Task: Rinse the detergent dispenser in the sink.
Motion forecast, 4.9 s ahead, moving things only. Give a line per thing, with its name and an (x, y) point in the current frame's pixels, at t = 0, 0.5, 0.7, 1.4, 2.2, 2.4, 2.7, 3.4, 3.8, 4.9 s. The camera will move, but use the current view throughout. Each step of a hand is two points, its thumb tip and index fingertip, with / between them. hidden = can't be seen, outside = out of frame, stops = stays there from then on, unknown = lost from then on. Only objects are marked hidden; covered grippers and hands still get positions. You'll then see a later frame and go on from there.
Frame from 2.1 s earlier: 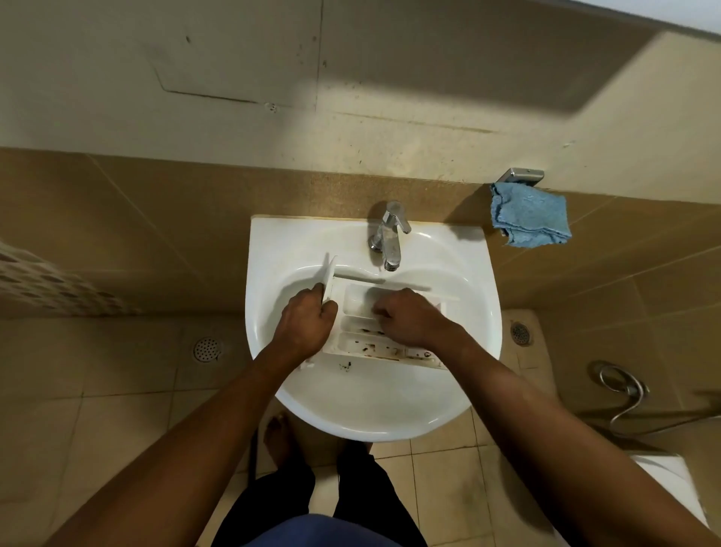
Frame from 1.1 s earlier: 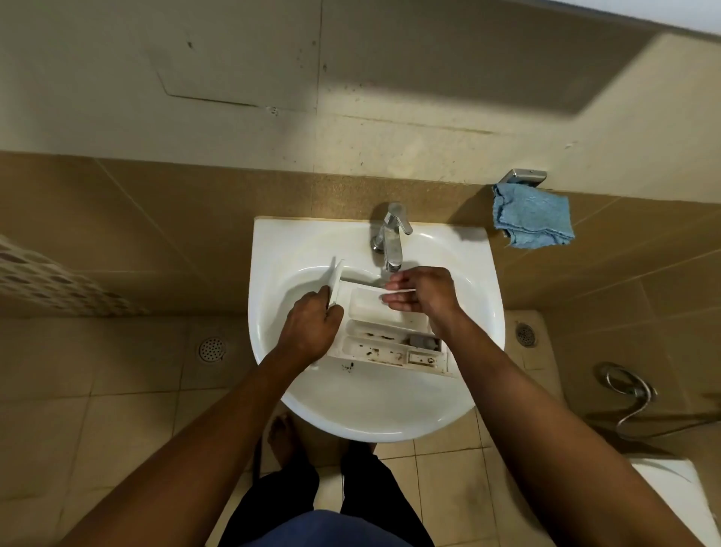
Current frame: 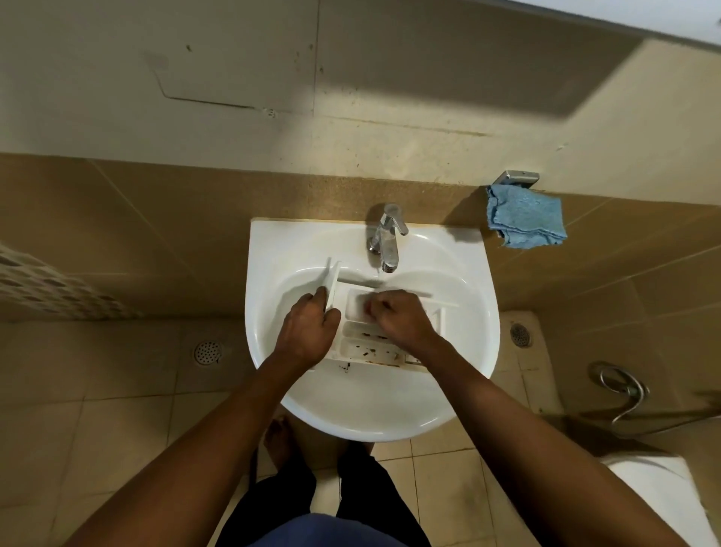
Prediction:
right hand: (374, 308)/(368, 319) (382, 315)/(400, 331) (347, 322)/(364, 327) (403, 269)/(392, 274) (400, 267)/(381, 277) (385, 289)/(372, 302) (378, 337)/(363, 322) (374, 343)/(391, 331) (351, 327)/(366, 335) (394, 257)/(370, 262)

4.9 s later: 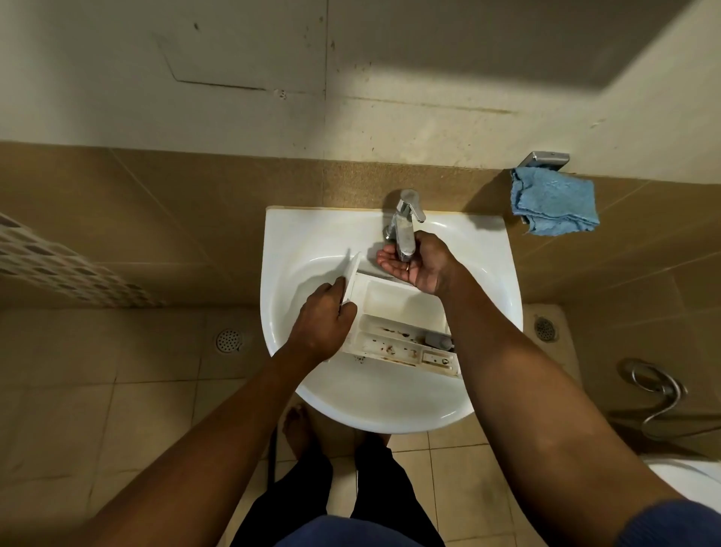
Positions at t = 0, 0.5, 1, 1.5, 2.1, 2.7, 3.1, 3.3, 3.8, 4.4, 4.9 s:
right hand: (411, 245)/(386, 250) (428, 262)/(405, 276) (380, 255)/(362, 262) (400, 272)/(383, 280) (432, 300)/(423, 283) (416, 245)/(395, 243) (404, 240)/(384, 251) (423, 249)/(403, 265) (386, 321)/(374, 319) (393, 321)/(381, 317) (431, 260)/(410, 260)

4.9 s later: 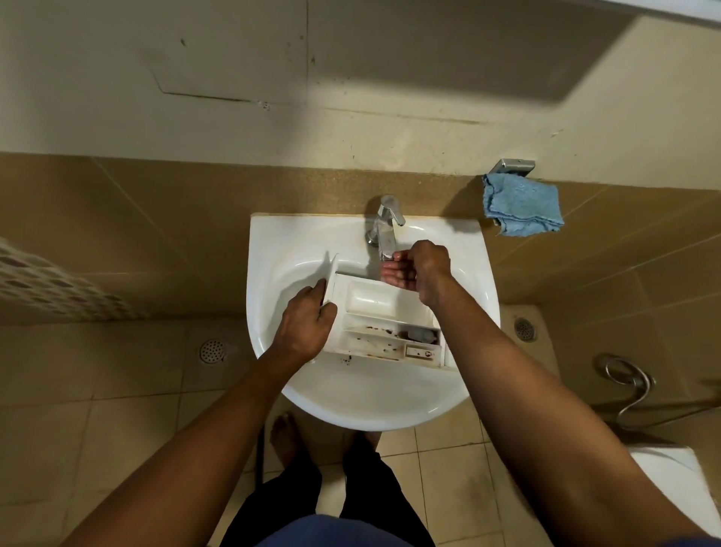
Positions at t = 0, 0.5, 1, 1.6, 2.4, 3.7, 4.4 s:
right hand: (411, 262)/(392, 263) (403, 252)/(394, 265) (360, 325)/(353, 330) (355, 341)/(350, 338) (414, 281)/(402, 271) (359, 321)/(366, 342) (385, 346)/(391, 334)

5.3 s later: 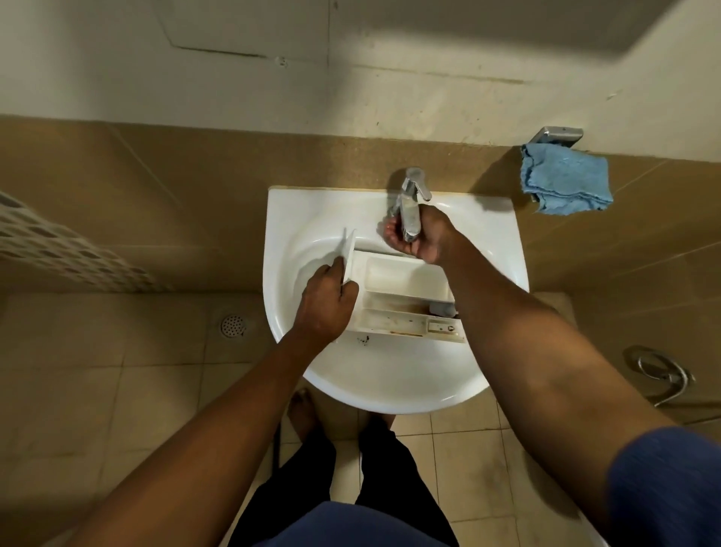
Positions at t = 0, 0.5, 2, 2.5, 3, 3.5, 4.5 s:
white plastic detergent dispenser drawer: (400, 294) (404, 297) (383, 284) (382, 284) (397, 296) stops
left hand: (349, 277)/(345, 262) (351, 277)/(348, 262) (340, 276)/(317, 248) (337, 271)/(315, 244) (345, 278)/(330, 251) (344, 277)/(338, 267) (344, 275)/(340, 271)
right hand: (405, 217)/(393, 217) (454, 249)/(433, 276) (444, 234)/(433, 244) (415, 208)/(396, 213) (418, 221)/(394, 226) (389, 287)/(372, 310) (400, 334)/(386, 328)

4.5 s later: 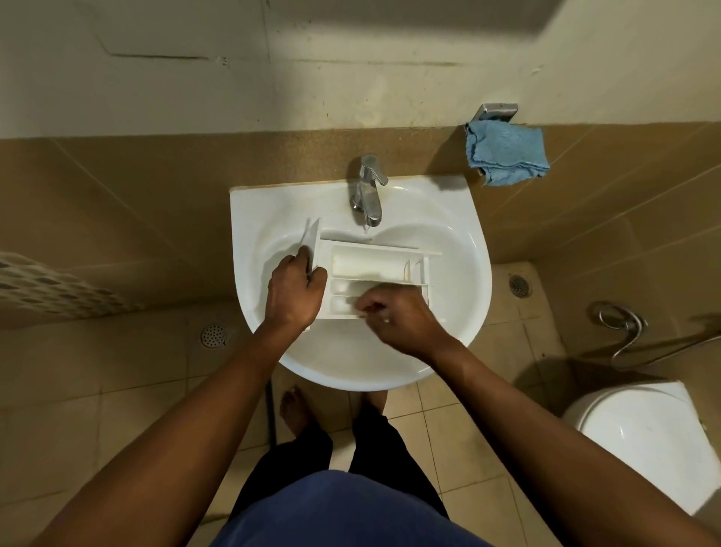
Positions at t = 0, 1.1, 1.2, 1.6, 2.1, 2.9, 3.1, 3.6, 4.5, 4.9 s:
white plastic detergent dispenser drawer: (367, 281) (364, 275) (364, 277) (364, 275) (365, 274) (363, 275) (362, 273) (365, 277) (384, 281) (384, 288)
left hand: (314, 265)/(310, 262) (305, 264)/(312, 265) (307, 263)/(312, 267) (307, 262)/(310, 266) (313, 262)/(305, 260) (317, 264)/(299, 253) (316, 265)/(302, 259) (316, 272)/(300, 252) (343, 332)/(319, 285) (342, 338)/(318, 309)
right hand: (374, 313)/(360, 310) (374, 344)/(356, 317) (416, 344)/(397, 318) (384, 333)/(362, 316) (390, 219)/(379, 218) (358, 286)/(354, 300) (372, 316)/(366, 304) (390, 336)/(378, 307) (459, 268)/(448, 256) (460, 271)/(445, 254)

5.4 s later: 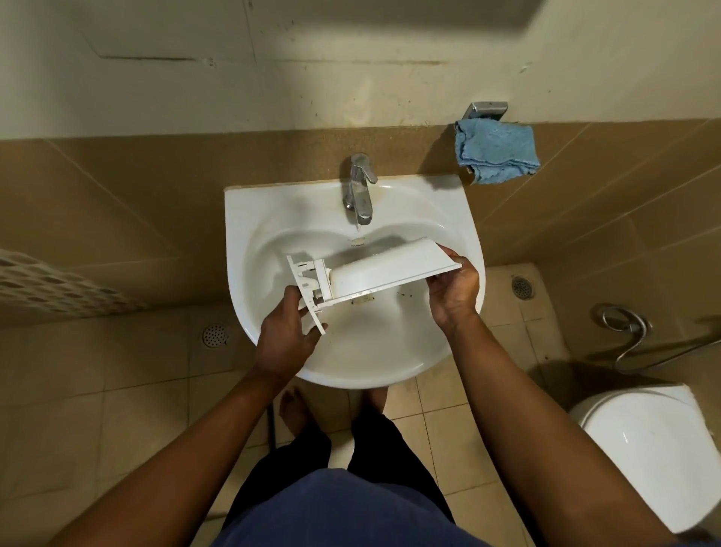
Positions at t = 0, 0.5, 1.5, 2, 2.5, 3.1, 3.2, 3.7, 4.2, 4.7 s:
white plastic detergent dispenser drawer: (370, 276) (369, 279) (374, 270) (368, 286) (347, 267) (350, 268) (352, 267) (354, 269) stops
left hand: (329, 329)/(309, 295) (328, 323)/(313, 282) (332, 302)/(322, 279) (327, 272)/(313, 276) (296, 263)/(299, 266) (309, 258)/(302, 273) (311, 258)/(303, 273) (309, 257)/(310, 267) (320, 260)/(310, 273) (326, 261)/(312, 273)
right hand: (442, 261)/(427, 247) (446, 236)/(424, 256) (429, 240)/(426, 251) (428, 247)/(415, 275) (394, 195)/(387, 211) (359, 197)/(335, 212) (361, 204)/(337, 217) (377, 232)/(356, 251) (380, 293)/(371, 282) (390, 317)/(373, 285)

